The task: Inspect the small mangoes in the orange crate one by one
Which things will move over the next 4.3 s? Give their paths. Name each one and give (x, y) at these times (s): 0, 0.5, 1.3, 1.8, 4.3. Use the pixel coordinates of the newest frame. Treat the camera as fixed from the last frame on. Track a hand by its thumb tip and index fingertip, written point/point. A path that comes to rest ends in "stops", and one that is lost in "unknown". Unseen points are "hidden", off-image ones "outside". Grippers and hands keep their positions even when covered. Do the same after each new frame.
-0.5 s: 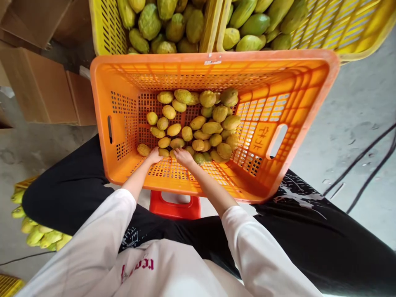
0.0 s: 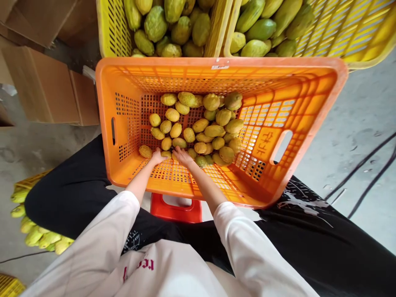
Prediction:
small yellow mango: (166, 155) (164, 158) (154, 184) (159, 180) (163, 171)
small greenish mango: (176, 155) (181, 154) (207, 194) (216, 203) hidden
left hand: (169, 159)/(162, 152) (167, 159)/(162, 154) (162, 164)/(159, 164) (158, 157)/(167, 160) (160, 154)/(167, 155)
right hand: (180, 158)/(172, 153) (179, 160)/(179, 147) (211, 171)/(202, 164) (222, 179)/(210, 168) unknown

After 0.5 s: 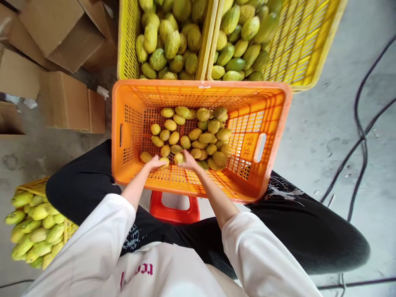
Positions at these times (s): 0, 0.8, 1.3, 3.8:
small yellow mango: (163, 163) (156, 172) (160, 171) (163, 166)
small greenish mango: (179, 158) (199, 176) (207, 184) hidden
left hand: (166, 164)/(162, 159) (163, 156)/(161, 156) (159, 152)/(167, 155) (161, 152)/(167, 153)
right hand: (178, 165)/(177, 153) (201, 156)/(195, 155) (210, 162)/(202, 158) unknown

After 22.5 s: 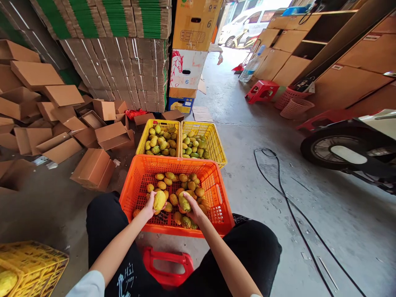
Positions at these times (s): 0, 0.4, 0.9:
left hand: (158, 191)/(163, 193) (168, 195)/(163, 196) unknown

